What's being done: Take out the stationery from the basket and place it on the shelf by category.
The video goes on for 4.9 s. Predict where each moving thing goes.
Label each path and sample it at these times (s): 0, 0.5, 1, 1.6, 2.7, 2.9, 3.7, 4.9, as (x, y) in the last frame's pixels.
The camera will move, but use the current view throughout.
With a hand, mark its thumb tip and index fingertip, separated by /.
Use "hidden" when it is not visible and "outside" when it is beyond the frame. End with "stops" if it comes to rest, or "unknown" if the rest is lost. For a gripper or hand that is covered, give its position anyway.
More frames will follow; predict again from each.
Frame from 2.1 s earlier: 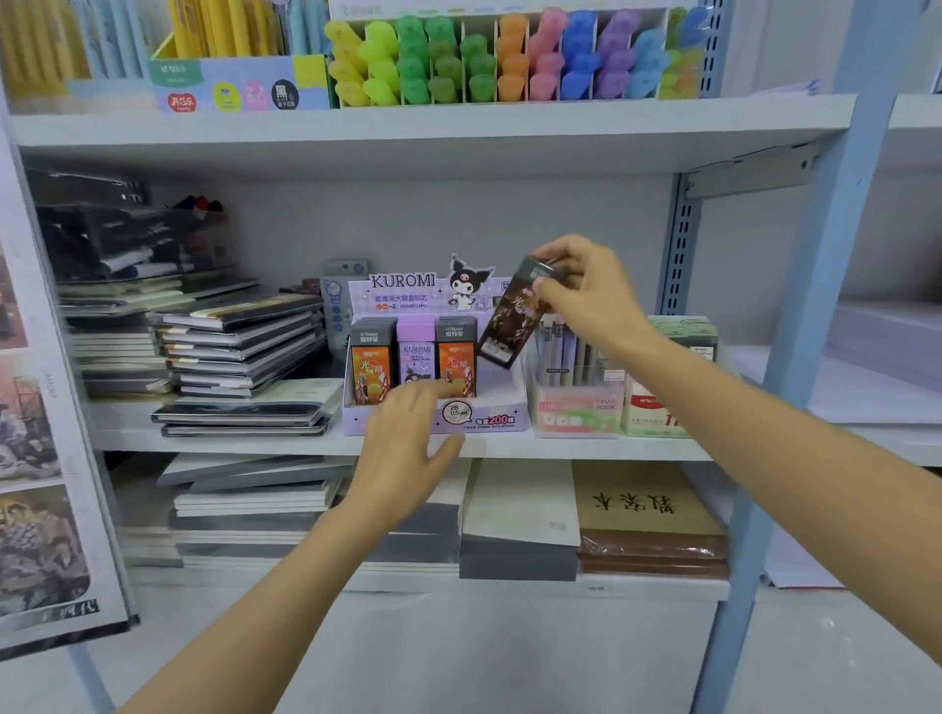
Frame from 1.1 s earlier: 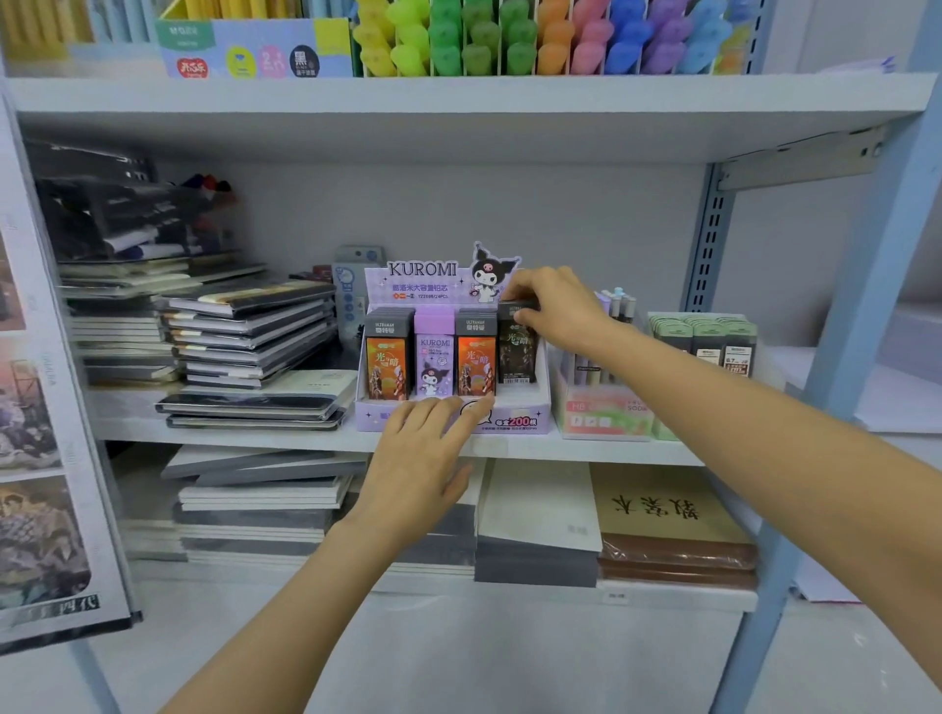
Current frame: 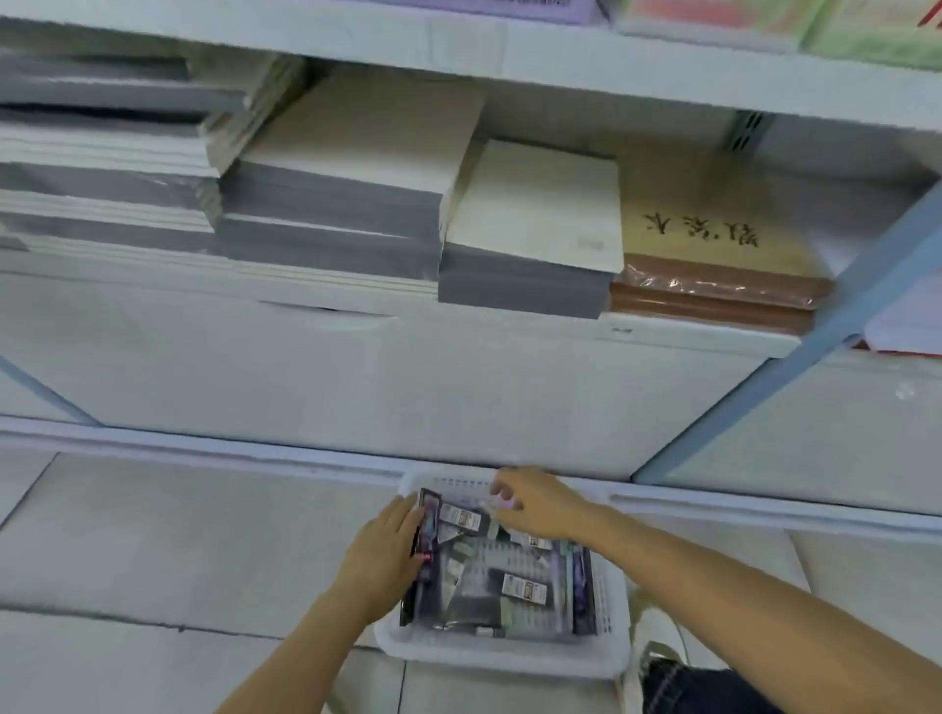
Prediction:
black and purple illustrated lead box: (427, 533) (427, 533) (427, 533) (427, 533) (427, 533) (427, 533) (459, 508) outside
green-capped pencil lead case: (465, 520) (465, 520) (465, 520) (489, 563) (426, 531) (400, 521) (403, 478) outside
pale pink mechanical pencil: hidden hidden hidden (495, 517) (443, 513) (417, 506) (407, 445) outside
pale mechanical pencil with pink cap: hidden (508, 535) (532, 569) (568, 613) (518, 518) (513, 509) (488, 466) outside
left hand: (424, 536)/(423, 487) (429, 579)/(421, 525) (436, 578)/(430, 530) (491, 528)/(497, 523) (441, 537)/(441, 540) (416, 526)/(415, 532) (439, 477)/(430, 496) outside
right hand: (492, 509)/(494, 493) (506, 593)/(525, 532) (514, 596)/(532, 586) (480, 530)/(476, 540) (507, 518)/(500, 516) (465, 537)/(480, 519) (453, 502)/(452, 500) outside

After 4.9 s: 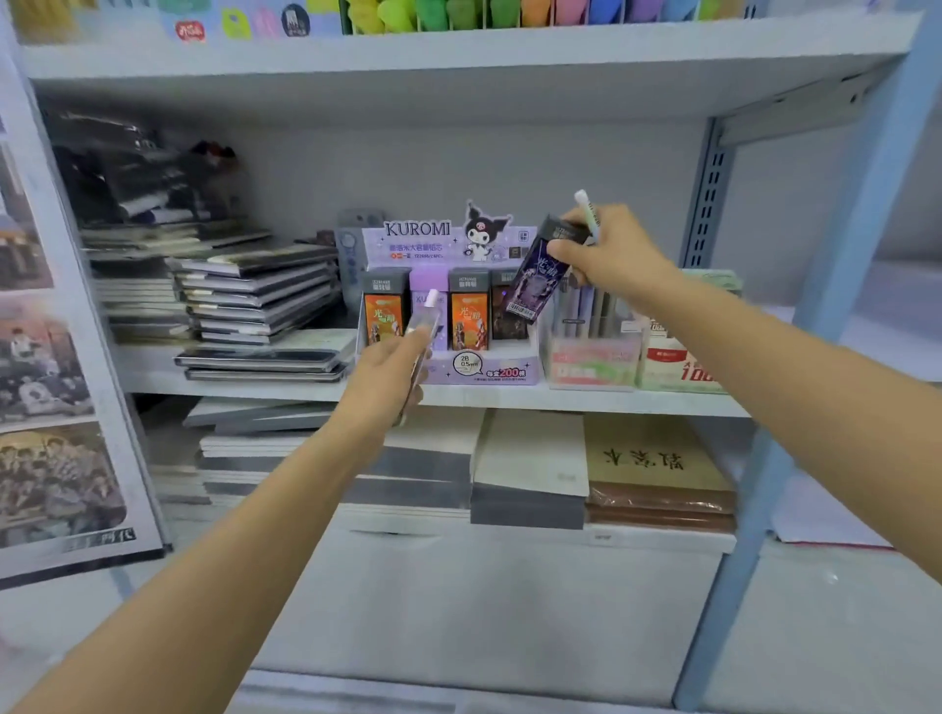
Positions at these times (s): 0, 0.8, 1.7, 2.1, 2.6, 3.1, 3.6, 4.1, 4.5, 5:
black and purple illustrated lead box: (540, 271) (513, 302) (509, 309) (523, 292) stops
green-capped pencil lead case: (418, 346) (424, 345) (424, 342) (463, 320) (525, 286) (660, 326) (738, 278) (741, 303) (732, 312) (735, 315)
pale pink mechanical pencil: (427, 312) (433, 309) (435, 306) (477, 281) (535, 281) (599, 281) (612, 305) (615, 301) (614, 298) (658, 265)
pale mechanical pencil with pink cap: (589, 216) (518, 236) (507, 248) (537, 206) (653, 187) (757, 238) (859, 213) (807, 252) (781, 257) (769, 334)
left hand: (427, 321)/(424, 358) (428, 331)/(444, 349) (431, 329)/(446, 346) (476, 314)/(479, 337) (540, 314)/(532, 305) (642, 308)/(635, 314) (628, 321)/(633, 319) (624, 308)/(637, 313) (621, 308)/(638, 310) (697, 287)/(690, 294)
right hand: (553, 244)/(553, 242) (521, 268)/(513, 253) (510, 279)/(504, 273) (476, 238)/(489, 242) (568, 235)/(568, 236) (649, 275)/(636, 259) (767, 232)/(774, 230) (757, 270)/(751, 267) (731, 283)/(725, 272) (655, 343)/(647, 351)

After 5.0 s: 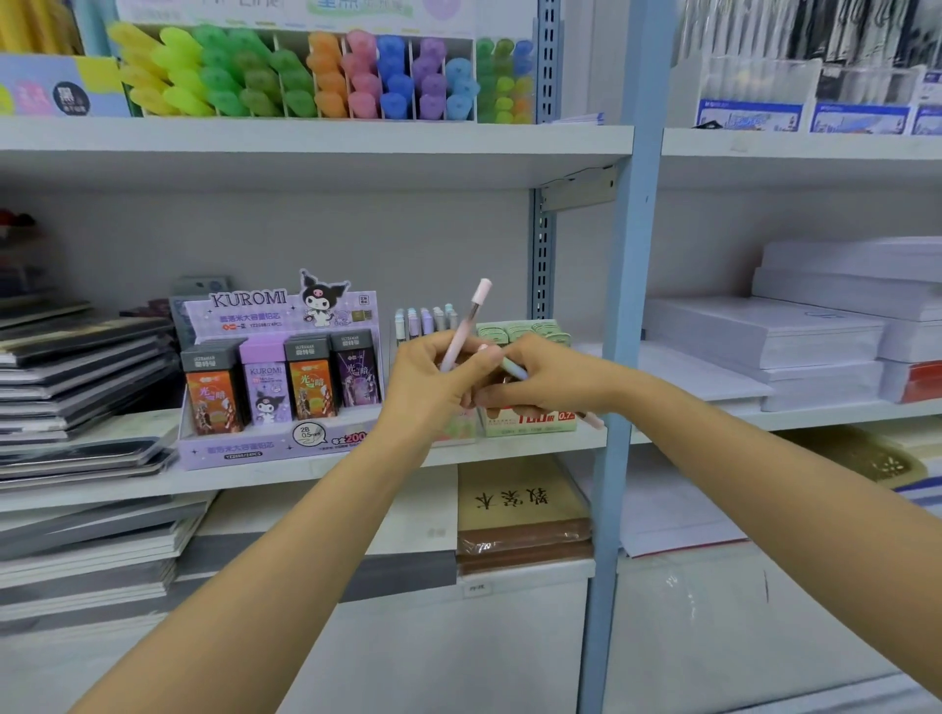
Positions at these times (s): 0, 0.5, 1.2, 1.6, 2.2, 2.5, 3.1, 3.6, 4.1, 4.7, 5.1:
pale pink mechanical pencil: (464, 327) (388, 358) (379, 355) (381, 359) (384, 355) (402, 352) (441, 324) (452, 343) (453, 345) (451, 355) (453, 353)
pale mechanical pencil with pink cap: (542, 387) (470, 338) (450, 349) (439, 351) stops
left hand: (497, 345)/(496, 350) (417, 369)/(426, 378) (386, 365)/(402, 359) (386, 369)/(402, 362) (389, 364)/(406, 361) (403, 365)/(402, 358) (407, 375)/(400, 347) (422, 424)/(418, 357) (421, 430)/(416, 359) (422, 432)/(417, 360) (381, 559)/(388, 513)
right hand: (476, 396)/(473, 403) (516, 301)/(500, 301) (459, 306)/(457, 312) (437, 306)/(438, 304) (429, 293)/(428, 285) (423, 313)/(418, 318) (475, 274)/(458, 263) (464, 296)/(448, 292) (463, 297)/(449, 296) (455, 321)/(449, 316) (392, 486)/(389, 499)

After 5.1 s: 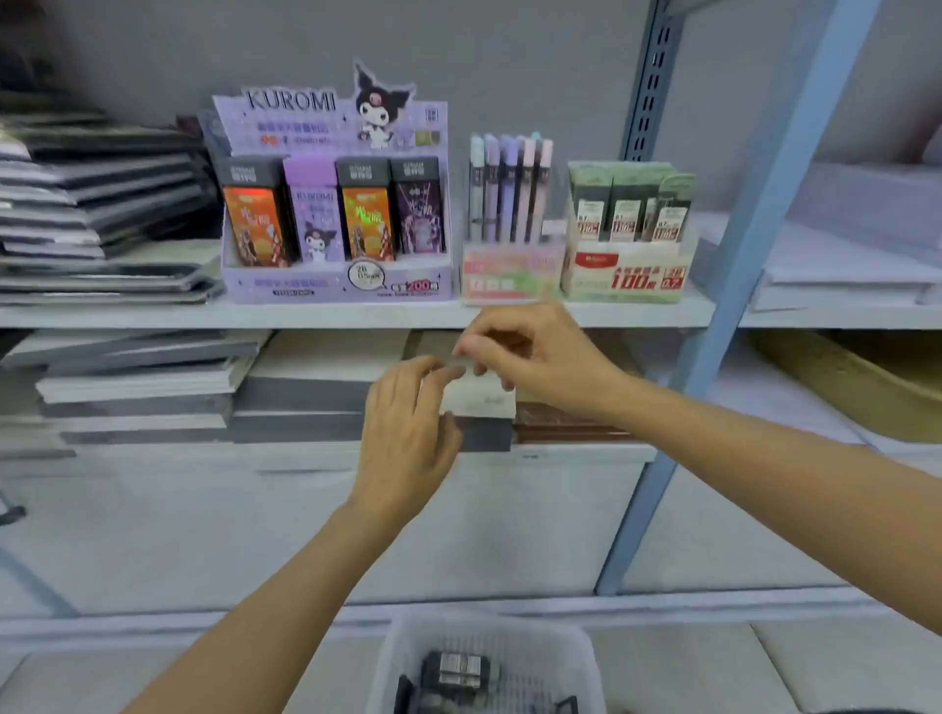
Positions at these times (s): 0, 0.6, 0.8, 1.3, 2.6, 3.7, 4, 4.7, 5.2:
green-capped pencil lead case: hidden outside outside outside (476, 708) (649, 251) (728, 121) (650, 182) (660, 178)
green-capped pencil lead case: hidden outside outside hidden outside (532, 356) (562, 286) (549, 282) (578, 290)
green-capped pencil lead case: hidden outside outside (464, 713) (387, 698) (477, 357) (494, 272) (482, 267) (507, 265)
left hand: (441, 416)/(451, 369) (408, 705)/(403, 650) outside/(402, 666) (446, 693)/(445, 661) (415, 665)/(413, 683) (526, 324)/(525, 335) (557, 243)/(542, 255) (548, 245)/(522, 251) (579, 251)/(549, 255)
right hand: (464, 336)/(459, 351) outside/(483, 709) outside (476, 697)/(484, 698) (492, 690)/(490, 684) (671, 209)/(663, 182) (757, 90)/(747, 62) (658, 141)/(642, 124) (618, 166)/(601, 160)

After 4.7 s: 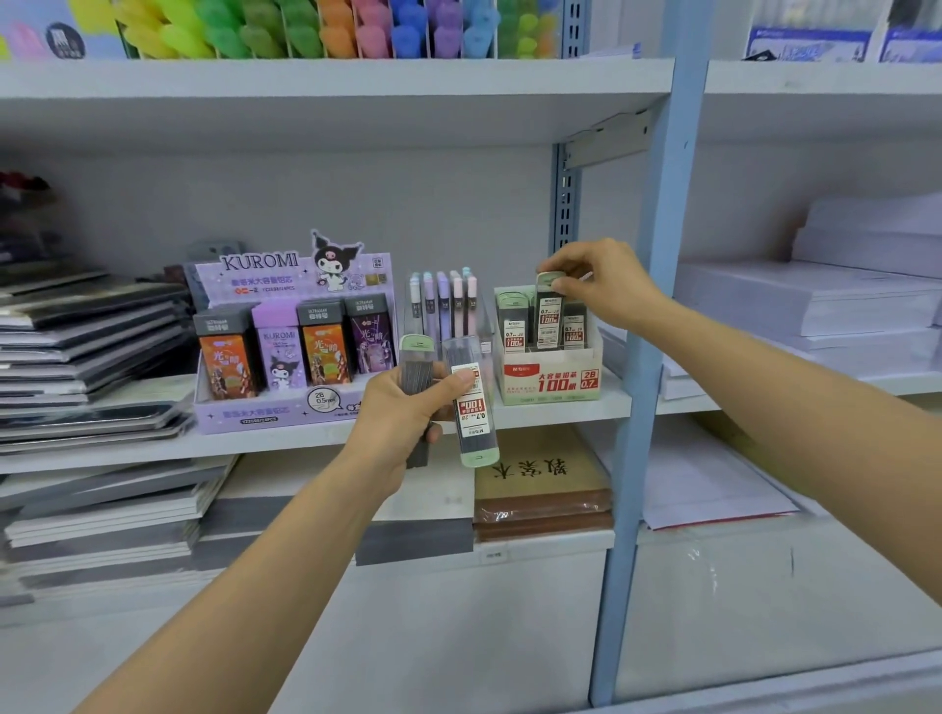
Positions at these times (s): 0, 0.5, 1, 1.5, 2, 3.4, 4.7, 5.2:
green-capped pencil lead case: (471, 403) (494, 409) (508, 366) (576, 314) (579, 312) (570, 312) hidden hidden
green-capped pencil lead case: (417, 395) (436, 392) (426, 392) (465, 392) (491, 392) (589, 317) hidden hidden
left hand: (469, 373)/(449, 378) (493, 377)/(470, 381) (489, 372)/(472, 371) (453, 340)/(506, 369) (488, 363)/(489, 358) (530, 409)/(529, 332) outside outside
right hand: (555, 280)/(542, 267) (516, 309)/(505, 303) (548, 366)/(531, 351) (582, 283)/(573, 262) (587, 282)/(578, 277) (597, 283)/(583, 276) outside outside

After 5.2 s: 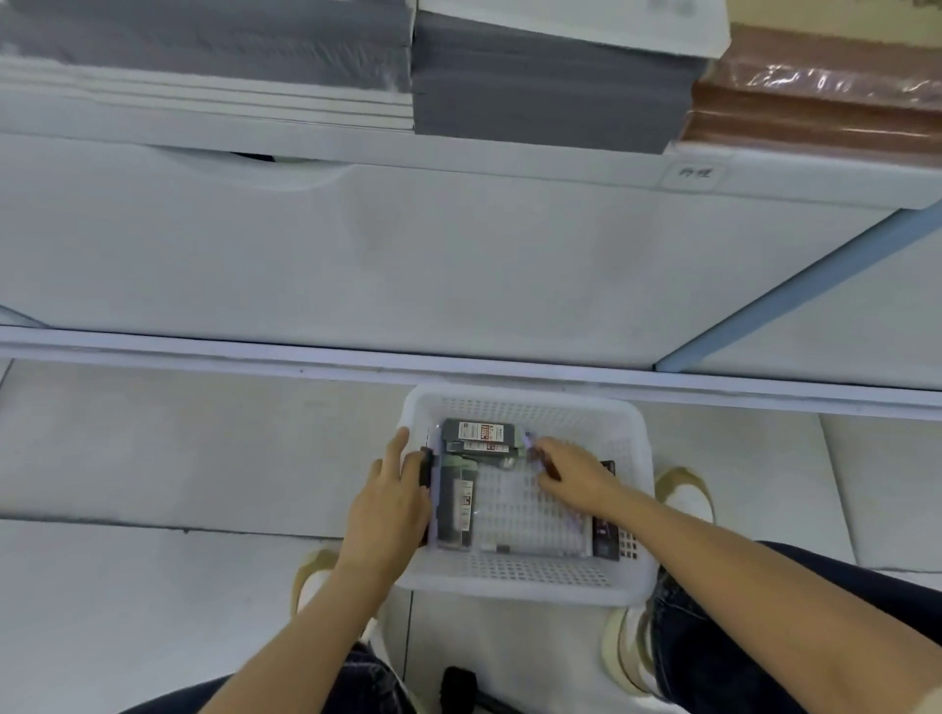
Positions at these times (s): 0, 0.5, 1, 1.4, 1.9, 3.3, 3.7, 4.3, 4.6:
lavender mechanical pencil: (542, 459) (658, 421) (654, 416) (654, 417) (655, 416) hidden hidden hidden hidden
black and purple illustrated lead box: (606, 527) (606, 527) (606, 527) (614, 516) (596, 505) hidden hidden hidden hidden
white plastic basket: (523, 496) (513, 494) (514, 494) (516, 495) (519, 501) outside hidden hidden hidden
left hand: (420, 486)/(420, 454) (570, 484)/(561, 475) (609, 491)/(593, 483) (621, 491)/(602, 483) (600, 479)/(593, 475) unknown
right hand: (538, 470)/(535, 464) (633, 421)/(652, 437) (630, 418)/(647, 437) (630, 417)/(650, 436) (629, 416)/(638, 426) unknown

